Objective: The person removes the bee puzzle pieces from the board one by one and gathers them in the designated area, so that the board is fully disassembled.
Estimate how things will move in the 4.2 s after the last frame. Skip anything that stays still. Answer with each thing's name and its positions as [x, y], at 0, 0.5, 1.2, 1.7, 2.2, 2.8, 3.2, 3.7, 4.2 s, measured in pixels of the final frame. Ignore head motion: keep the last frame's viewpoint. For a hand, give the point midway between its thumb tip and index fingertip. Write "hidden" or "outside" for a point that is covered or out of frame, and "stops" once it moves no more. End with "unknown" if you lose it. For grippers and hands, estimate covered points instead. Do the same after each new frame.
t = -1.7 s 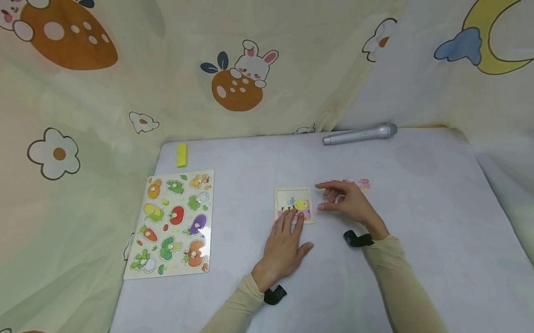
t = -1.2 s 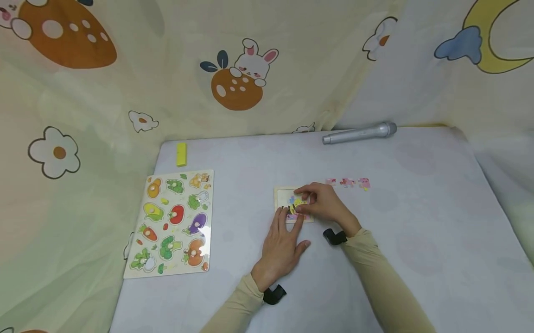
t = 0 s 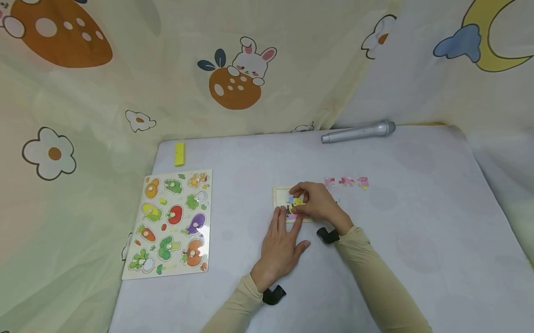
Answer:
puzzle piece with blue wing and bee stripes: [291, 202] [292, 202] [290, 203] [291, 201] [301, 193] [336, 187] [354, 192] [351, 199] [351, 199]
right hand: [294, 204] [293, 204] [295, 204] [296, 201] [306, 192] [343, 188] [361, 192] [359, 200] [358, 201]

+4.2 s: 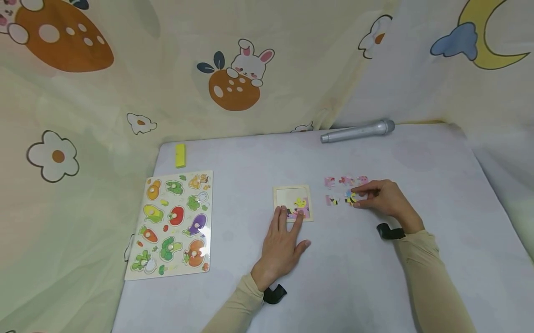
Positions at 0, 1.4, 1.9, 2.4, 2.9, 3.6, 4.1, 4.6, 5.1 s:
puzzle piece with yellow bee face: [302, 203] [302, 202] [302, 202] [301, 202] [308, 196] [345, 187] [367, 193] [367, 197] [366, 198]
right hand: [358, 200] [308, 204] [308, 204] [307, 202] [313, 194] [351, 188] [375, 195] [375, 199] [372, 199]

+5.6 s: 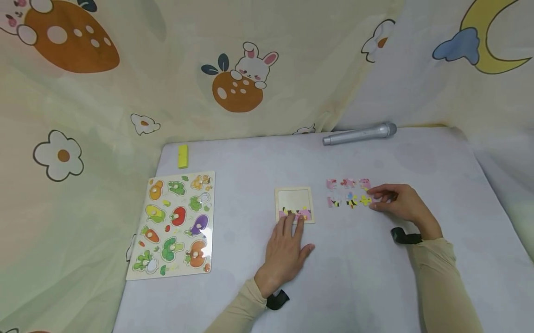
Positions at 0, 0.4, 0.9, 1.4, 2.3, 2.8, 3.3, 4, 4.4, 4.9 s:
pink corner puzzle piece with bee tail: [283, 214] [283, 214] [283, 214] [283, 214] [283, 215] [283, 214] [284, 210] [300, 201] [313, 201] [334, 207]
right hand: [373, 200] [370, 197] [334, 194] [294, 207] [288, 213] [286, 212] [287, 211] [305, 200] [318, 202] [340, 209]

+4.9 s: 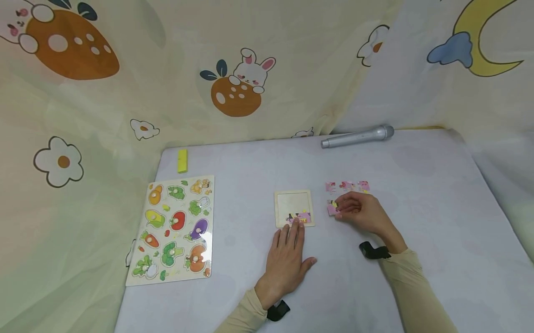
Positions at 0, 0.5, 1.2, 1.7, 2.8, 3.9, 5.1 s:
pink corner puzzle piece with bee tail: [333, 209] [340, 219] stops
pink edge puzzle piece with bee legs: [293, 217] [293, 217] [293, 217] [293, 217] [293, 218] [295, 216] [342, 206]
right hand: [339, 211] [345, 222] [343, 224] [338, 221] [296, 218] [298, 215] [347, 208]

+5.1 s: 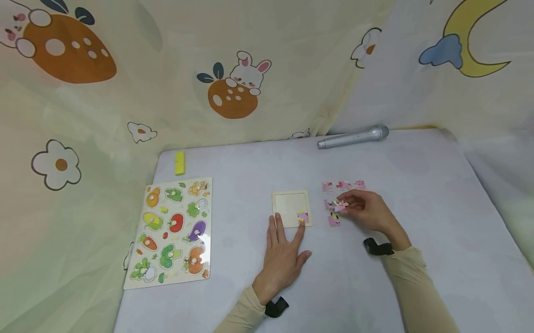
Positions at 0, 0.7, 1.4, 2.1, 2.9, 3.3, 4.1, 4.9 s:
pink edge puzzle piece with bee legs: [339, 205] [353, 219] stops
pink corner puzzle piece with orange spot: [303, 217] [303, 217] [303, 217] [303, 217] [303, 217] [303, 218] [308, 217] [362, 216]
right hand: [343, 207] [359, 220] [358, 221] [331, 213] [305, 220] [304, 220] [310, 218] [365, 214]

